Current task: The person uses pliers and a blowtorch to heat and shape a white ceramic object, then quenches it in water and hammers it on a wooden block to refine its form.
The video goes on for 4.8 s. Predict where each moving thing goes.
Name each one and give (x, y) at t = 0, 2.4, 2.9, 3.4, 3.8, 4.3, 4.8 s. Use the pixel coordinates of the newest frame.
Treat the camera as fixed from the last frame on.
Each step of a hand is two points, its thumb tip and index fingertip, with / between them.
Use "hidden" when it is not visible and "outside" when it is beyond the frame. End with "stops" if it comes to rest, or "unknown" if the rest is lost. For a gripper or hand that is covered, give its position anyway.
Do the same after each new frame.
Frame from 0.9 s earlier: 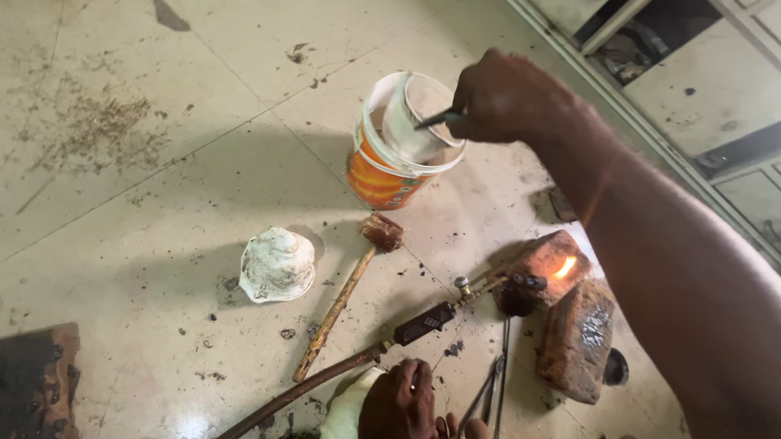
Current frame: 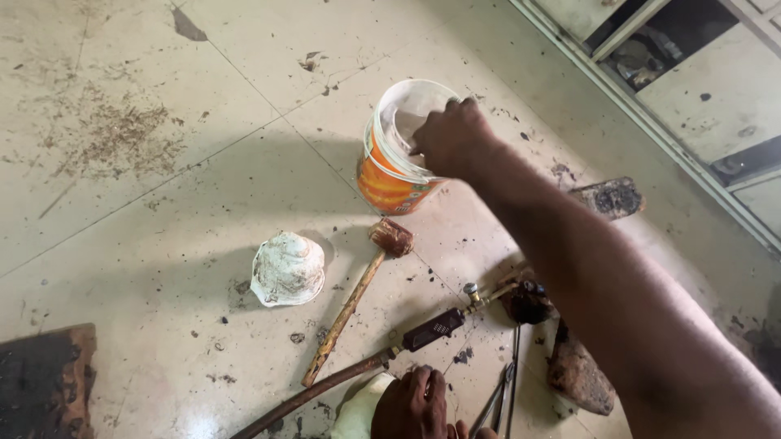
white bell-shaped shell: (403, 132) (401, 128) (436, 108) (369, 78) (388, 189) (526, 334) outside
long-nose pliers with teal handles: (417, 150) hidden hidden hidden outside outside outside
left hand: (446, 410)/(434, 377) (418, 87)/(407, 85) (463, 56)/(466, 61) (419, 12)/(415, 15) (389, 100)/(393, 105) (567, 255)/(562, 270) (647, 390)/(627, 399)

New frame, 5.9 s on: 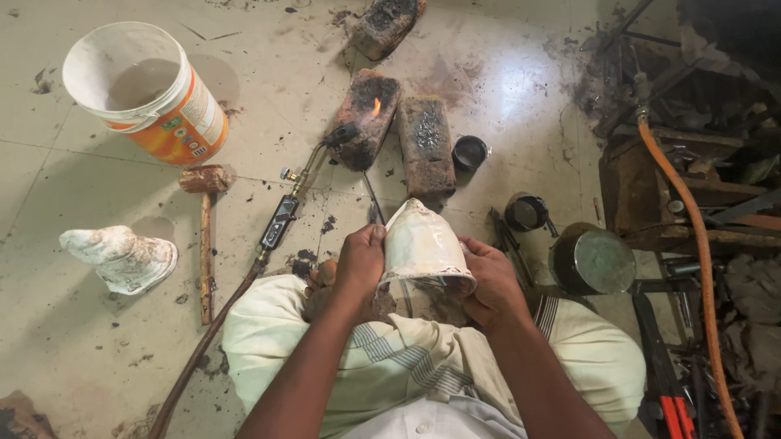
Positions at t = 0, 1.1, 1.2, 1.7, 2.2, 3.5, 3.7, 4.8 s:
white bell-shaped shell: (422, 246) (443, 247) (441, 246) (421, 246) (418, 245) (439, 230) (470, 234) (478, 235)
left hand: (383, 222)/(390, 235) (378, 206)/(425, 208) (379, 205)/(421, 209) (382, 174)/(423, 202) (401, 151)/(427, 199) (408, 210)/(419, 206) (433, 218)/(443, 210) (447, 196)/(464, 186)
right hand: (455, 241)/(445, 238) (486, 222)/(470, 215) (482, 224)/(465, 216) (469, 252)/(454, 236) (443, 283)/(438, 244) (484, 244)/(471, 221) (499, 231)/(487, 217) (496, 221)/(479, 201)

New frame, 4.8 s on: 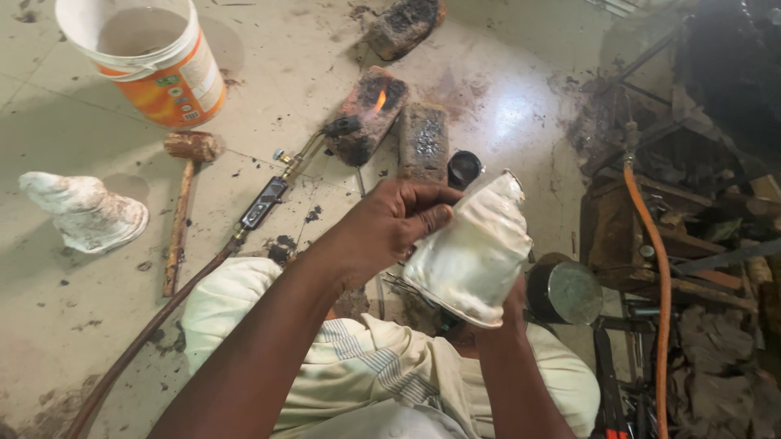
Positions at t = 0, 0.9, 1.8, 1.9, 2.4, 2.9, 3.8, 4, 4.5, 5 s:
white bell-shaped shell: (473, 251) (435, 230) (434, 244) (434, 247) (431, 251) (427, 254) (436, 229) (443, 236) (423, 268) (421, 272)
left hand: (455, 208)/(472, 201) (354, 174)/(396, 174) (364, 196)/(386, 179) (362, 197)/(384, 177) (354, 208)/(372, 172) (348, 227)/(359, 169) (363, 224)/(364, 179) (374, 241)/(373, 202) (371, 224)/(400, 227) (353, 214)/(403, 231)
right hand: (490, 240)/(475, 219) (445, 263)/(448, 233) (454, 281)/(451, 246) (455, 282)/(450, 247) (457, 290)/(449, 252) (453, 292)/(447, 249) (482, 247)/(468, 215) (496, 235)/(481, 211) (472, 242)/(460, 226) (468, 253)/(454, 237)

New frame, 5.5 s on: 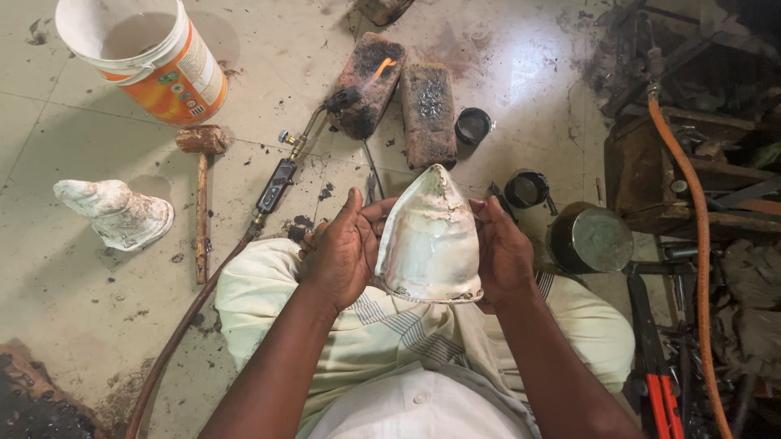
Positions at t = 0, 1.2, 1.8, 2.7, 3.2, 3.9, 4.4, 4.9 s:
white bell-shaped shell: (430, 239) (263, 201) outside outside outside outside outside outside
black pitch-covered wooden block: (44, 398) (44, 398) (44, 398) (44, 398) (44, 398) outside outside outside
left hand: (353, 188)/(408, 202) (233, 222)/(232, 201) outside outside outside outside outside outside
right hand: (495, 202)/(463, 202) (291, 275)/(294, 177) (280, 251)/(291, 179) (302, 233)/(304, 173) (285, 251)/(280, 190) (282, 256)/(279, 197) (290, 253)/(279, 219) (187, 289)/(157, 272)

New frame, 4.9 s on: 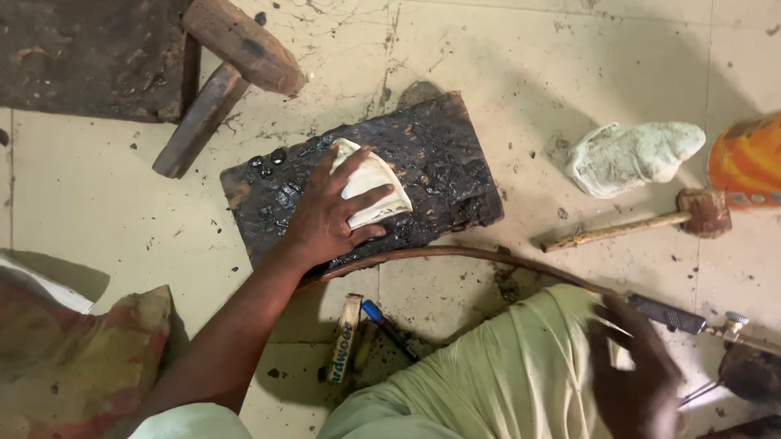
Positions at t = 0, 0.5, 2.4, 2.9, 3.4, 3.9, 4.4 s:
left hand: (382, 235)/(389, 185) (370, 242)/(365, 168) unknown
right hand: (587, 326)/(603, 297) (407, 243)/(410, 195) outside outside unknown

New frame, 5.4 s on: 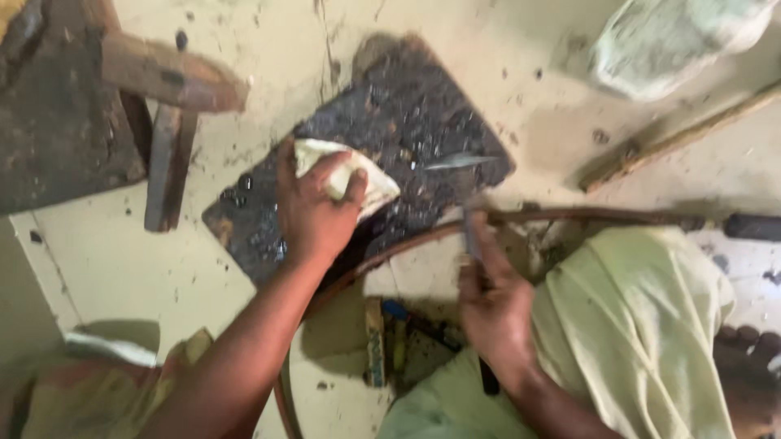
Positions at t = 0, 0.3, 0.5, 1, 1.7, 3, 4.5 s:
white bell-shaped shell: (347, 176) (344, 177) (346, 178) (344, 179) (354, 158) stops
small metal hammer with dark handle: (471, 234) (434, 238) (435, 247) (441, 235) (474, 218) (439, 286) (373, 316)
left hand: (363, 176)/(345, 154) (362, 178)/(346, 157) (363, 178)/(346, 157) (364, 178)/(345, 157) (384, 163)/(364, 141) (393, 156)/(373, 125) (390, 158)/(370, 127)
right hand: (457, 258)/(458, 215) (451, 276)/(453, 233) (452, 267)/(458, 233) (445, 262)/(447, 219) (468, 251)/(471, 209) (473, 328)/(454, 292) (416, 340)/(376, 309)

